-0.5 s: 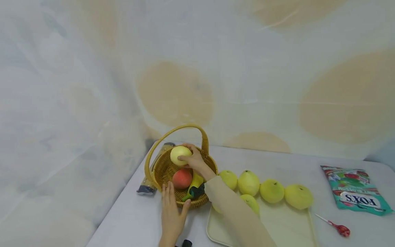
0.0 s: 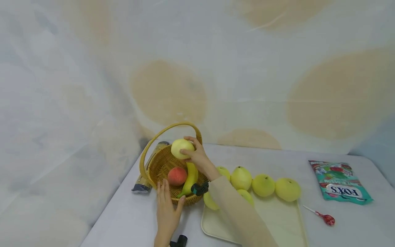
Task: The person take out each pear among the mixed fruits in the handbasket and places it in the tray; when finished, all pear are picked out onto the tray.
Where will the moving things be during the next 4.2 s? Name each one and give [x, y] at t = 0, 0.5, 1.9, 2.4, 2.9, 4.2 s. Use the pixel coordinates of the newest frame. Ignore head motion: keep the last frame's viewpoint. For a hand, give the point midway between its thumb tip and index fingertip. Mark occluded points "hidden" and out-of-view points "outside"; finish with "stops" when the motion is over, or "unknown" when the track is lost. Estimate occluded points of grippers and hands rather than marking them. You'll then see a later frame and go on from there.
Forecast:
pale yellow pear: [183, 149] [199, 147] [246, 158] [254, 164] [267, 169] [277, 192]
right hand: [183, 144] [201, 142] [249, 154] [257, 158] [269, 163] [277, 186]

